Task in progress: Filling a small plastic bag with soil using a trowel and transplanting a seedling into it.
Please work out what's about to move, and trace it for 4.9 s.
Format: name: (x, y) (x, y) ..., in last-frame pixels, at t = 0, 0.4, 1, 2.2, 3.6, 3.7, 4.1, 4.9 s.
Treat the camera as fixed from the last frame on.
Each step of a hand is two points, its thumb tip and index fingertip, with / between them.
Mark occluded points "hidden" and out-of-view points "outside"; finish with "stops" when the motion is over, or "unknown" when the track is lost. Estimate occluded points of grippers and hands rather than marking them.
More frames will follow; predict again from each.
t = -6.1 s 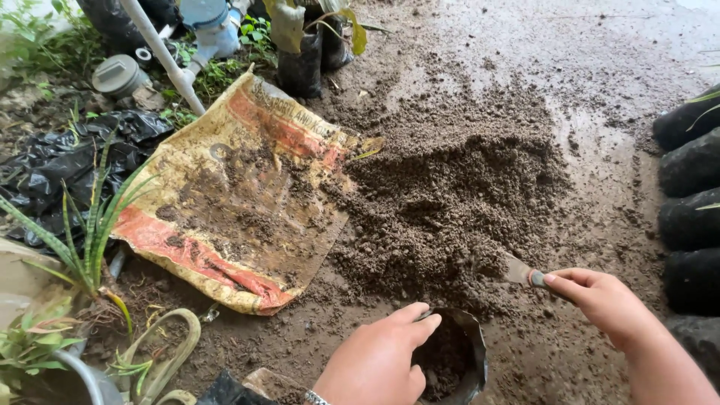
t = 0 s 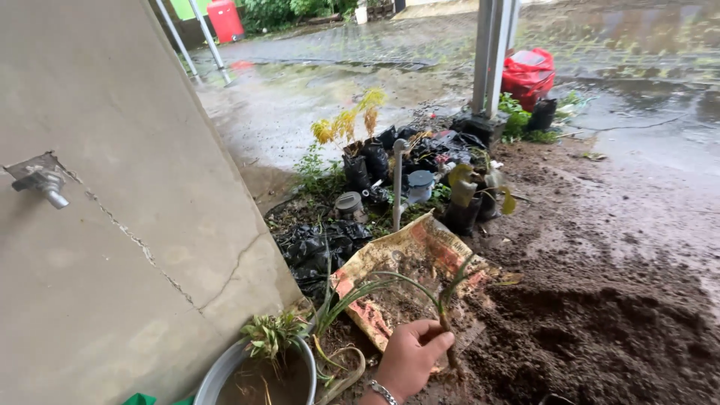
seedling with three long narrow leaves: (441, 311) (556, 368) (571, 400) (538, 355) (568, 394) (572, 398) outside outside
left hand: (452, 334)/(455, 341) (569, 388)/(557, 395) outside (561, 382)/(549, 365) (572, 404)/(573, 395) outside/(577, 401) outside outside

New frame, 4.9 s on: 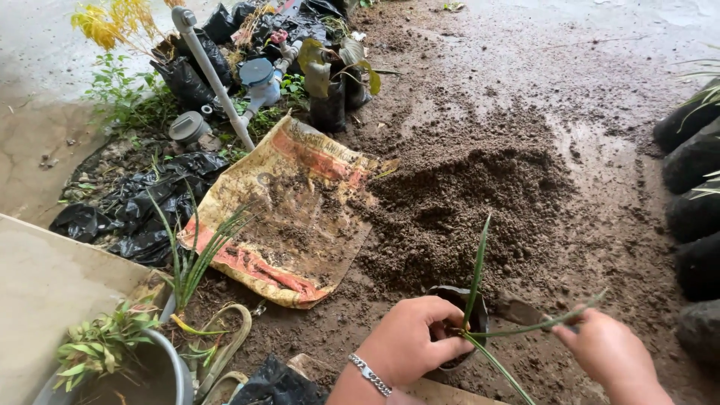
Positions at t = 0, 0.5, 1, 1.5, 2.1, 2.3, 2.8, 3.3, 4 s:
small trowel with black and red handle: (540, 320) (573, 260) (515, 263) (534, 264) (541, 296) (544, 313) (515, 329) (497, 325) (548, 310)
seedling with three long narrow leaves: (465, 332) (451, 315) (451, 310) (442, 309) (442, 315) (441, 313) (437, 314) (446, 310) (444, 311)
left hand: (471, 345)/(468, 335) (457, 327)/(453, 318) (456, 319)/(454, 311) (447, 316)/(446, 305) (443, 326)/(448, 289) (444, 325)/(444, 287) (439, 325)/(441, 292) (447, 324)/(446, 312) (449, 319)/(446, 313)
right hand: (555, 325)/(562, 332) (581, 268)/(582, 268) (518, 265)/(515, 262) (541, 271)/(528, 264) (555, 307)/(537, 295) (560, 321)/(536, 312) (524, 336)/(526, 328) (506, 347)/(507, 322) (560, 312)/(556, 312)

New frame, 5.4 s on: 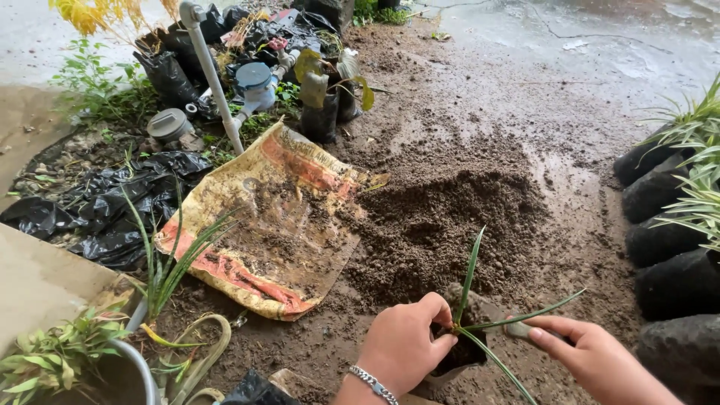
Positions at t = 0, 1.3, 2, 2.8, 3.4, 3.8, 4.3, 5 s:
small trowel with black and red handle: (515, 328) (535, 301) (503, 280) (502, 316) (510, 332) (505, 341) (505, 346) (524, 274)
seedling with three long narrow leaves: (458, 328) (460, 328) (463, 304) (463, 304) (461, 325) (459, 332) (464, 344) (463, 337)
left hand: (455, 338)/(446, 328) (452, 339)/(446, 336) (445, 323)/(427, 304) (422, 323)/(430, 311) (443, 332)/(460, 296) (440, 329)/(465, 308) (465, 327)/(479, 323) (464, 327)/(479, 320)
right hand: (528, 333)/(518, 327) (546, 301)/(543, 303) (512, 288)/(506, 282) (518, 318)/(504, 317) (528, 341)/(516, 327) (525, 357)/(512, 334) (536, 366)/(520, 338) (534, 283)/(533, 280)

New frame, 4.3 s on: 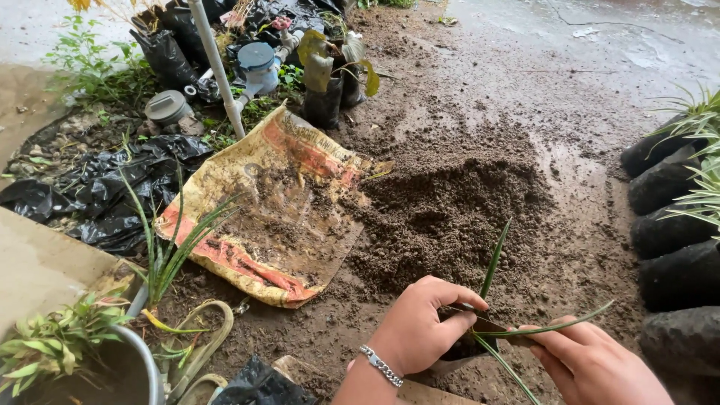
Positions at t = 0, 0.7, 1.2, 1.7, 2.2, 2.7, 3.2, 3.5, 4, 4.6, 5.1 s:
small trowel with black and red handle: (510, 334) (527, 264) (503, 281) (502, 283) (541, 312) (536, 364) (532, 369) (515, 361) (529, 363) (535, 301) (504, 296)
small black plastic planting bag: (462, 337) (465, 325) (468, 320) (468, 324) (459, 330) (452, 336) (445, 331) (439, 327) (446, 326) stops
left hand: (473, 315)/(487, 311) (471, 315)/(487, 308) (473, 310)/(488, 303) (461, 313)/(484, 309) (442, 317)/(455, 317) (426, 373)/(443, 387) (433, 370)/(441, 388) (428, 367)/(441, 388) (426, 364)/(443, 377) (435, 289)/(415, 318) (422, 286)/(417, 294)
right hand: (540, 354)/(524, 327) (537, 272)/(535, 270) (499, 276)/(497, 270) (502, 279)/(494, 272) (567, 323)/(550, 321) (555, 366)/(534, 360) (518, 389)/(517, 362) (513, 380)/(514, 363) (527, 372)/(520, 363) (561, 311)/(551, 300) (508, 296)/(509, 296)

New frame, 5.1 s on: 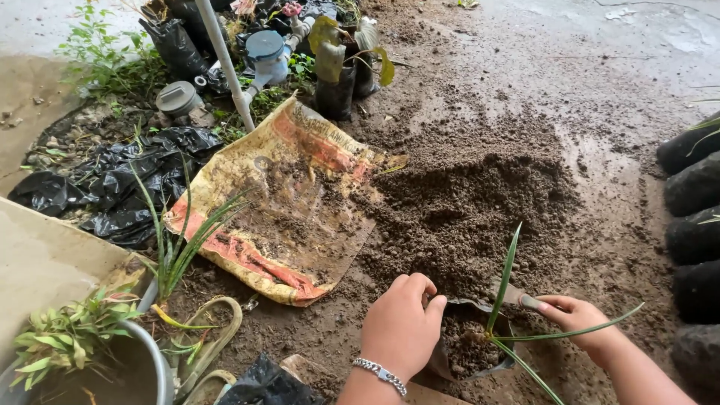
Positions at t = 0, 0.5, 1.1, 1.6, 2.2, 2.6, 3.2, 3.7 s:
small trowel with black and red handle: (526, 301) (526, 286) (542, 314) (489, 258) (481, 264) (481, 264) hidden hidden
small black plastic planting bag: (468, 341) (472, 341) (475, 346) (477, 344) (475, 341) (555, 359) outside outside
seedling with three long narrow leaves: (489, 336) (489, 336) (489, 336) (489, 336) (494, 333) (599, 356) outside outside
left hand: (442, 295)/(435, 302) (453, 303)/(440, 297) (455, 299)/(454, 312) (462, 315)/(443, 315) (460, 322)/(441, 350) (528, 324)/(499, 345) outside outside
right hand: (532, 303)/(532, 301) (537, 294)/(530, 286) (573, 340)/(567, 308) (489, 263)/(497, 266) (496, 332)/(509, 363) (604, 361)/(632, 404) outside outside

